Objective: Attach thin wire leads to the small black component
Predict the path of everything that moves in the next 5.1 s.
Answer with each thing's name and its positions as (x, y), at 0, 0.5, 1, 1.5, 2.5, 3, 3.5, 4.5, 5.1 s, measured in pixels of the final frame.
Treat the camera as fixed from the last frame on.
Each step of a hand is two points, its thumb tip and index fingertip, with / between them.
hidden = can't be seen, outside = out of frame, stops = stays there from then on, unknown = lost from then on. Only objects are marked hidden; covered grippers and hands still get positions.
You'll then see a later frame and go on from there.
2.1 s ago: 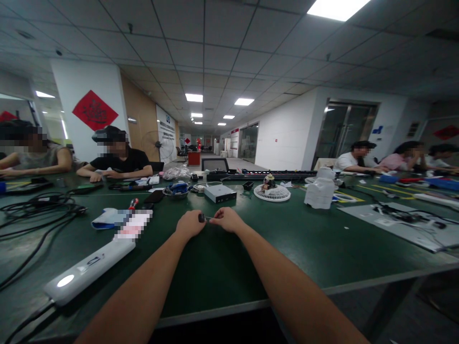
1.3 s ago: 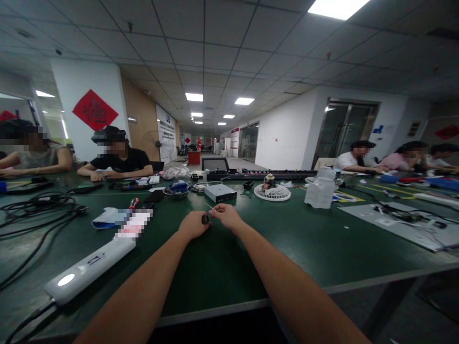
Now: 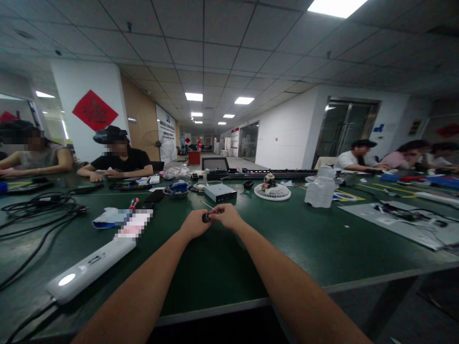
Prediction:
thin metal pin tool: (209, 205) (209, 211) (210, 208) (211, 212) (213, 217) (213, 220) (214, 220) (211, 218) (213, 211)
tiny dark ring piece: hidden hidden hidden hidden hidden hidden (212, 230) (208, 220) hidden
left hand: (213, 221)/(210, 222) (215, 225)/(213, 226) (214, 227)/(211, 227) (206, 217)/(198, 219) (206, 221)/(202, 220) (201, 221)/(203, 220) (202, 218)/(204, 220) (206, 222)/(202, 223) (210, 221)/(207, 222)
right hand: (209, 217)/(209, 215) (209, 221)/(213, 220) (208, 222)/(213, 221) (217, 214)/(212, 214) (218, 217)/(215, 217) (218, 221)/(216, 222) (219, 221)/(216, 223) (210, 223)/(211, 220) (210, 216)/(210, 215)

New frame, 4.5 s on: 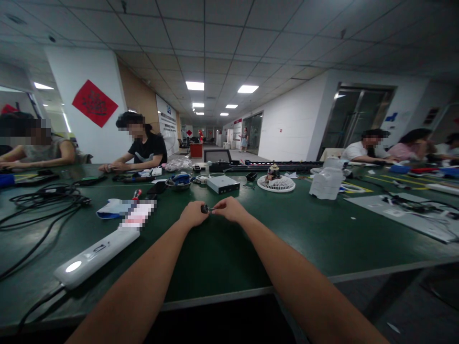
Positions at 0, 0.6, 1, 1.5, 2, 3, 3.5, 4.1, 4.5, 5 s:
thin metal pin tool: (213, 209) (215, 202) (216, 199) (216, 202) (217, 209) (217, 207) (217, 199) (221, 193) (223, 195) (216, 200)
left hand: (208, 213)/(205, 214) (213, 212)/(209, 213) (217, 217)/(212, 217) (211, 213)/(206, 213) (209, 212)/(207, 210) (204, 211)/(199, 205) (216, 216)/(215, 208) stops
right hand: (212, 214)/(213, 211) (212, 207)/(212, 206) (212, 212)/(217, 209) (217, 206)/(219, 204) (220, 211)/(219, 211) (217, 219)/(222, 216) (214, 207)/(220, 208) (218, 198)/(219, 201) (216, 203)/(217, 200) (213, 208)/(218, 208)

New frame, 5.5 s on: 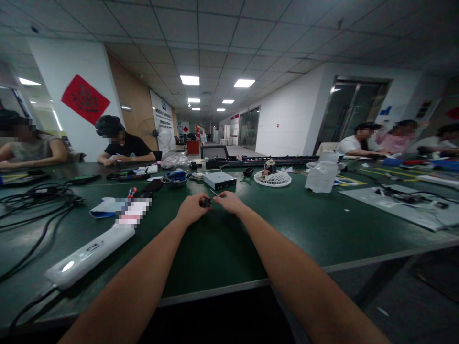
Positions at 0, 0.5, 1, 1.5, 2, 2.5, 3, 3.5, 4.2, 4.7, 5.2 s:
thin metal pin tool: (214, 193) (214, 201) (216, 203) (215, 202) (210, 194) (212, 196) (215, 195) (213, 201) (217, 197) (210, 199) (213, 201)
tiny dark ring piece: hidden hidden hidden hidden (209, 203) (210, 203) (210, 203) (203, 203) (212, 206) (213, 206) (222, 210)
left hand: (210, 209)/(208, 201) (205, 210)/(205, 201) (204, 207)/(207, 200) (203, 205)/(200, 200) (208, 209)/(208, 200) (210, 210)/(213, 202) (210, 208)/(214, 201) (202, 208)/(203, 201) stops
right hand: (214, 199)/(217, 200) (219, 204)/(216, 203) (220, 204)/(220, 206) (216, 208)/(221, 208) (214, 201)/(213, 199) (212, 204)/(214, 204) (210, 203)/(215, 204) (219, 203)/(217, 203) (223, 200)/(222, 201) (212, 208)/(213, 205) (217, 200)/(228, 203)

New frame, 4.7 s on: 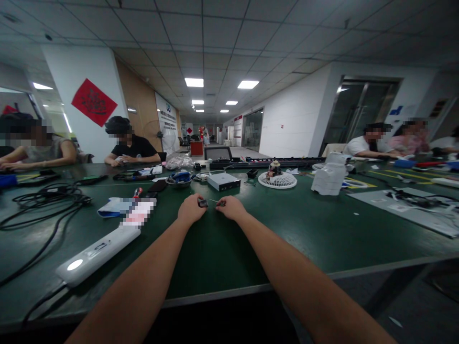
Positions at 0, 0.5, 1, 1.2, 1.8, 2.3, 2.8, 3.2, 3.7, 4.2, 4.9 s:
thin metal pin tool: (214, 201) (217, 202) (219, 204) (220, 209) (233, 190) (222, 205) (224, 195) (221, 194) (223, 196) (224, 191) (222, 196)
tiny dark ring piece: (217, 207) (226, 212) (226, 212) (226, 212) (226, 212) (227, 210) (218, 202) (216, 199) (216, 201) (216, 199) (217, 203)
left hand: (206, 208)/(203, 201) (207, 209)/(204, 203) (207, 209)/(205, 203) (207, 209)/(205, 203) (207, 209)/(205, 203) (207, 209)/(206, 203) (217, 211)/(218, 203) (217, 206)/(216, 199) (217, 207)/(215, 200) (217, 206)/(214, 199) (218, 210)/(217, 202)
right hand: (217, 209)/(217, 206) (221, 201)/(232, 204) (221, 210)/(223, 209) (222, 215)/(221, 210) (235, 197)/(233, 202) (224, 213)/(227, 212) (220, 202)/(221, 201) (218, 198)/(218, 198) (217, 201)/(217, 201) (218, 200)/(218, 196) (218, 201)/(218, 200)

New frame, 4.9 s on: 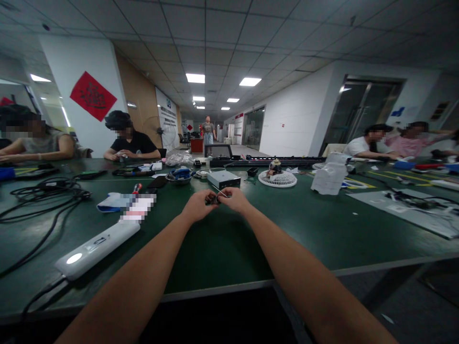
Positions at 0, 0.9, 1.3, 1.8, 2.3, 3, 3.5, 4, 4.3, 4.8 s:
small black component: (211, 201) (210, 202) (211, 202) (204, 199) (206, 201) (206, 199) (201, 197) (209, 200) stops
thin metal pin tool: (222, 193) (218, 196) (219, 195) (217, 197) (218, 200) (217, 201) (212, 201) (223, 192) (224, 191) (218, 191)
tiny dark ring piece: (217, 200) (215, 203) (216, 203) (208, 199) (210, 202) (216, 212) (215, 213) (217, 199) (216, 201) (212, 200)
left hand: (218, 207)/(217, 199) (215, 209)/(218, 202) (217, 210)/(218, 202) (208, 204)/(207, 198) (209, 208)/(210, 199) (208, 204)/(209, 198) (205, 201)/(200, 195) (215, 207)/(215, 198) (215, 207)/(217, 199) (212, 206)/(213, 198)
right hand: (218, 198)/(218, 197) (216, 205)/(216, 205) (217, 205)/(221, 204) (223, 198)/(222, 199) (222, 203)/(220, 204) (220, 205)/(224, 206) (213, 216)/(215, 212) (219, 199)/(218, 197) (218, 202)/(220, 199) (220, 197)/(222, 197)

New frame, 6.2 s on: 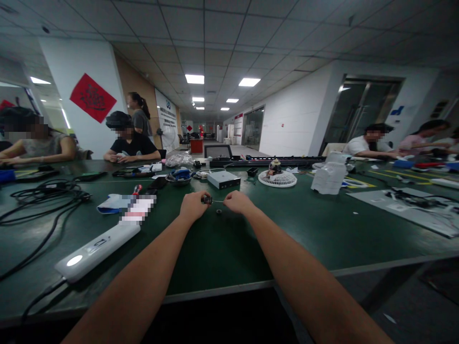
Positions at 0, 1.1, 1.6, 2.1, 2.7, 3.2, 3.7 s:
thin metal pin tool: (219, 202) (218, 190) (221, 191) (219, 197) (217, 200) (220, 202) (217, 198)
tiny dark ring piece: (219, 211) (219, 198) (216, 200) (215, 202) (208, 201) (215, 209) (213, 213)
right hand: (224, 203)/(224, 205) (218, 197)/(219, 200) (218, 200)/(217, 197) (216, 203)/(220, 203) (223, 201)/(221, 201) (223, 203)/(222, 205) (212, 210)/(218, 209)

